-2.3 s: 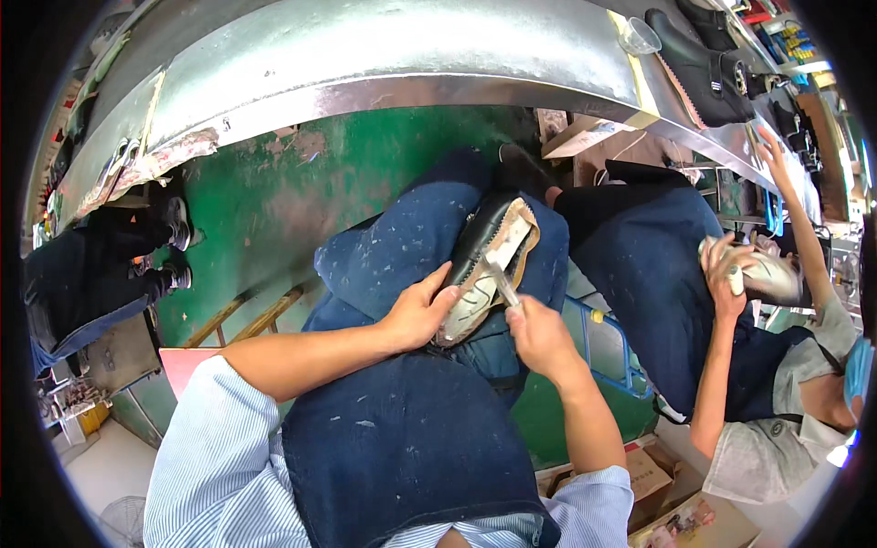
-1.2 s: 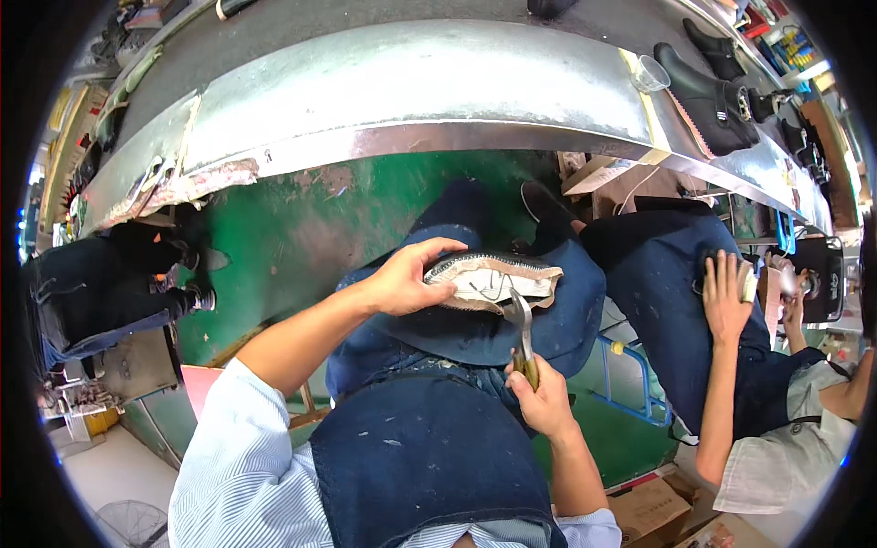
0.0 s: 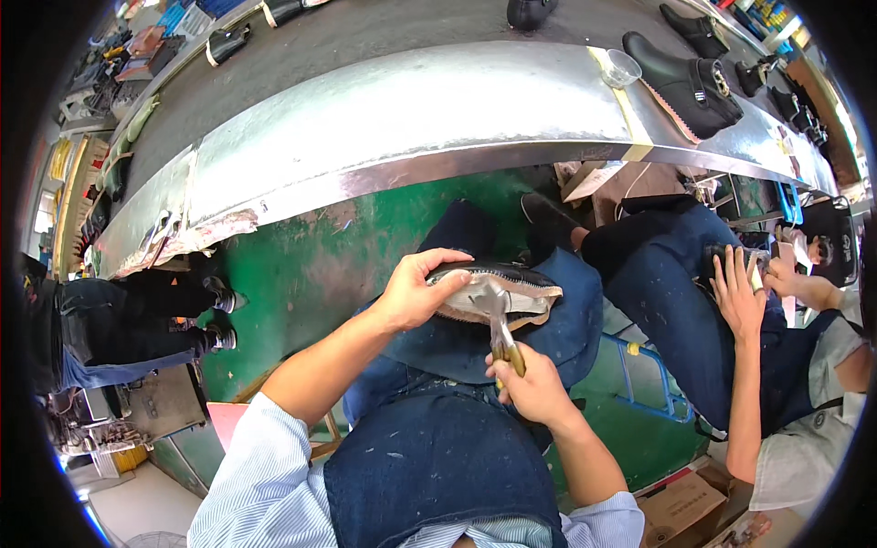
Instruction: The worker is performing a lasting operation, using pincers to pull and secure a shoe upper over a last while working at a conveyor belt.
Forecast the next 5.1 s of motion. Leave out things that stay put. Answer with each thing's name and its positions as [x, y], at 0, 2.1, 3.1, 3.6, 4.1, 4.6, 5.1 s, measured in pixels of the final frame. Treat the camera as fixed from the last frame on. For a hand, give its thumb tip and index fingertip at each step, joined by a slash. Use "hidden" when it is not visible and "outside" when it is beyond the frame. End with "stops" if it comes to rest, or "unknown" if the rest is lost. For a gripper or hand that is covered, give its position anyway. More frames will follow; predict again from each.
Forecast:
lasting pincers with yellow handles: [500, 333] [564, 363] [558, 347] [564, 318] [593, 308] [580, 290] [551, 367]
black ankle boot on a last: [493, 293] [535, 309] [536, 313] [535, 309] [537, 305] [537, 305] [528, 305]
left hand: [466, 275]/[469, 260] [515, 280]/[523, 274] [537, 323]/[526, 261] [533, 319]/[525, 264] [531, 310]/[549, 276] [535, 314]/[515, 260] [540, 310]/[523, 270]
right hand: [497, 364]/[500, 345] [564, 396]/[570, 369] [554, 382]/[556, 366] [566, 349]/[568, 345] [591, 338]/[583, 347] [578, 320]/[580, 320] [562, 397]/[562, 373]

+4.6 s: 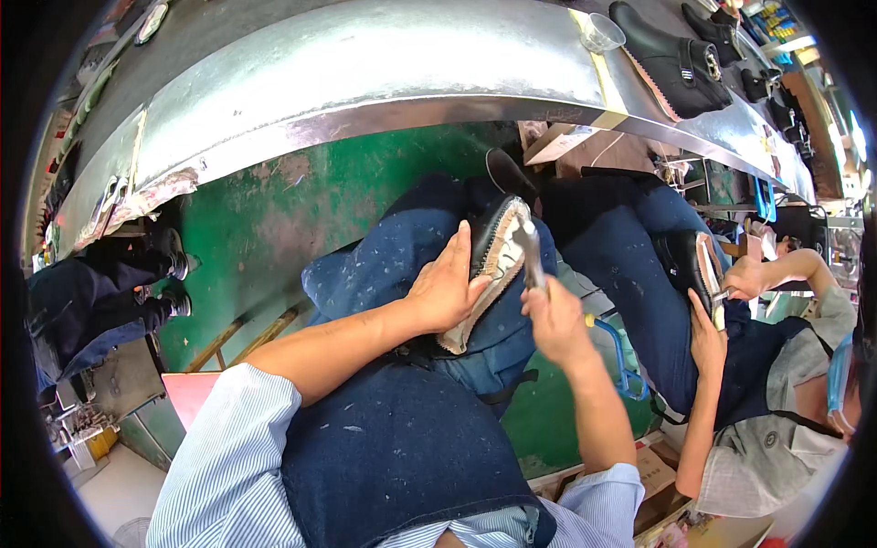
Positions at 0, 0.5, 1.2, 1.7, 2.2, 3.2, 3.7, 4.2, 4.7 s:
lasting pincers with yellow handles: [532, 260] [497, 340] [506, 353] [520, 342] [457, 355] stops
black ankle boot on a last: [486, 271] [478, 270] [486, 273] [479, 265] [465, 272] [462, 265] [457, 273] [454, 269] [453, 264]
left hand: [484, 280]/[465, 223] [490, 277]/[474, 233] [464, 319]/[452, 249] [485, 274]/[457, 231] [439, 226]/[482, 245] [433, 242]/[465, 256] [440, 232]/[453, 240] [442, 235]/[459, 242] [442, 226]/[471, 243]
right hand: [530, 291]/[532, 290] [510, 370]/[511, 343] [507, 383]/[501, 383] [522, 353]/[507, 356] [495, 321]/[514, 287] [505, 238]/[473, 225] [488, 243]/[473, 225] [457, 264]/[460, 238] [461, 239]/[459, 226]

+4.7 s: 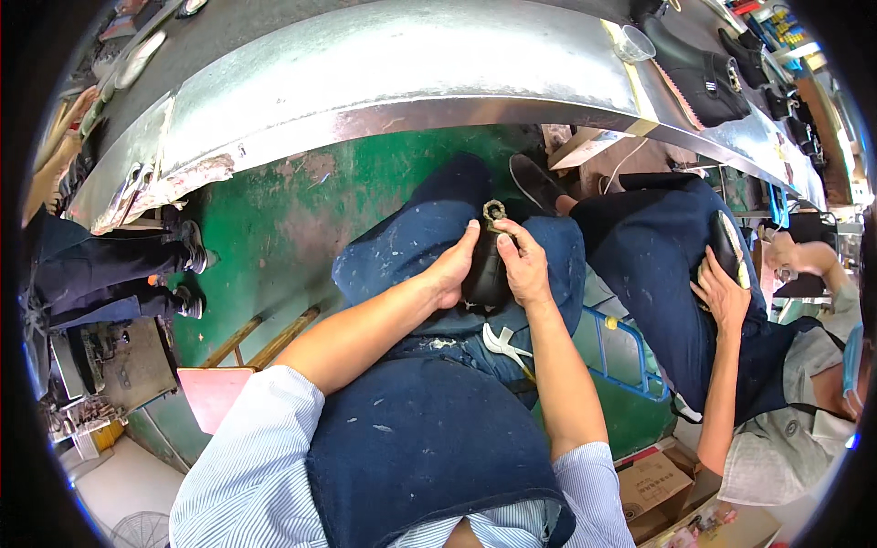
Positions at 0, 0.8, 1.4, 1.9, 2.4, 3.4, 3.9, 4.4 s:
lasting pincers with yellow handles: [510, 351] [517, 357] [526, 299] [529, 269] [531, 239] [568, 376] [602, 307] [459, 300]
black ankle boot on a last: [488, 263] [377, 164] outside outside stops
black ankle boot on a last: hidden outside outside outside outside [502, 358] [482, 310] [413, 284]
left hand: [477, 225]/[504, 243] [295, 201]/[344, 160] outside outside outside [499, 364]/[517, 329] [539, 300]/[568, 268] [423, 242]/[423, 189]
right hand: [498, 238]/[494, 226] [521, 366]/[542, 344] [525, 333]/[539, 310] [534, 323]/[545, 301] [539, 282]/[544, 263] [570, 366]/[549, 347] [575, 304]/[565, 288] [470, 349]/[463, 315]

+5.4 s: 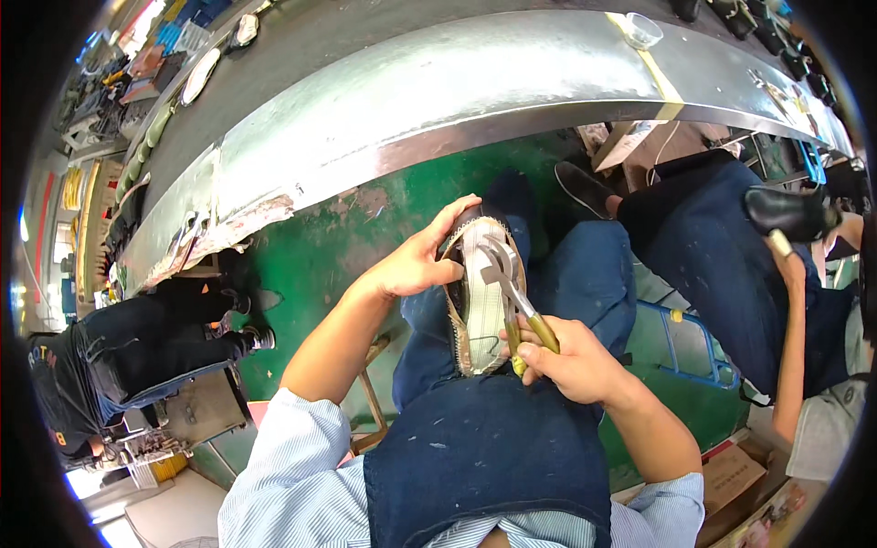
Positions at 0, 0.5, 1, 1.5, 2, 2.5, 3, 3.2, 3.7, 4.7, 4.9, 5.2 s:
lasting pincers with yellow handles: [514, 296] [546, 284] [524, 293] [501, 278] [517, 281] [523, 288] [536, 282] [561, 284] [584, 284] [599, 267] [620, 286] [646, 229]
black ankle boot on a last: [480, 290] [501, 303] [501, 298] [524, 306] [526, 305] [522, 306] [526, 306] [541, 310] [536, 307] [536, 302] [529, 306] [566, 298]
left hand: [459, 270]/[480, 199] [501, 254]/[501, 212] [459, 262]/[477, 193] [484, 285]/[499, 197] [482, 279]/[501, 193] [484, 281]/[497, 194] [502, 280]/[505, 204] [529, 260]/[524, 207] [555, 246]/[564, 233] [572, 247]/[570, 236] [549, 235]/[555, 234] [559, 332]/[576, 274]
right hand: [521, 349]/[505, 339] [549, 319]/[534, 318] [526, 339]/[515, 336] [501, 314]/[505, 311] [509, 300]/[492, 306] [523, 319]/[502, 314] [531, 318]/[519, 312] [553, 313]/[537, 303] [576, 299]/[577, 305] [596, 293]/[598, 290] [606, 310]/[605, 299] [617, 259]/[609, 222]

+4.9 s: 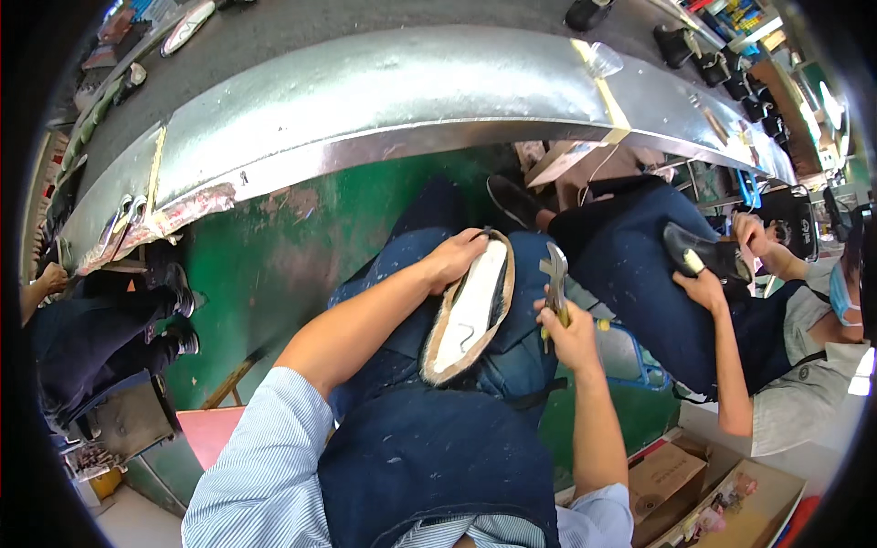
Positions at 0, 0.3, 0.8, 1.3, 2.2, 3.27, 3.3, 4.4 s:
lasting pincers with yellow handles: [556, 290] [590, 236] [544, 282] [529, 283] [565, 363] [537, 307] [537, 307] [550, 324]
black ankle boot on a last: [469, 307] [514, 280] [489, 317] [498, 301] [506, 269] [512, 298] [511, 298] [525, 307]
left hand: [486, 238]/[492, 239] [505, 332]/[527, 275] [486, 370]/[478, 293] [482, 354]/[490, 263] [528, 205]/[529, 199] [502, 254]/[514, 272] [501, 254]/[515, 274] [503, 276]/[507, 272]
right hand: [542, 313]/[540, 302] [562, 262]/[553, 227] [512, 305]/[518, 276] [500, 373]/[521, 279] [541, 372]/[554, 357] [535, 334]/[524, 325] [533, 332]/[523, 323] [569, 353]/[578, 341]

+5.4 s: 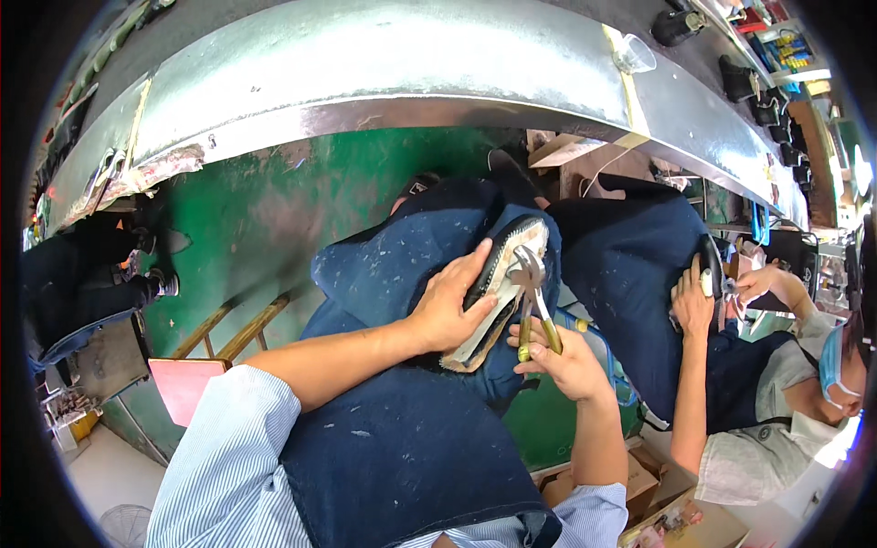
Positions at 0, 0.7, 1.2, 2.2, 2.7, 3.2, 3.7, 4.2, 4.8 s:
lasting pincers with yellow handles: [533, 301] [550, 314] [548, 270] [480, 332] [535, 258] [540, 298] [537, 276] [506, 340] [481, 344]
black ankle boot on a last: [496, 293] [495, 290] [493, 292] [492, 287] [491, 287] [470, 269] [457, 283] [475, 295] [474, 290]
left hand: [492, 299]/[488, 240] [489, 295]/[510, 262] [492, 298]/[516, 270] [463, 327]/[464, 258] [470, 323]/[472, 258] [370, 173]/[475, 200] [465, 267]/[448, 244] [457, 330]/[454, 256] [456, 338]/[447, 259]
right hand: [530, 342]/[521, 322] [551, 341]/[532, 343] [552, 289]/[548, 308] [491, 359]/[499, 346] [545, 276]/[540, 291] [530, 306]/[514, 306] [521, 291]/[513, 286] [512, 370]/[518, 340] [493, 366]/[491, 342]

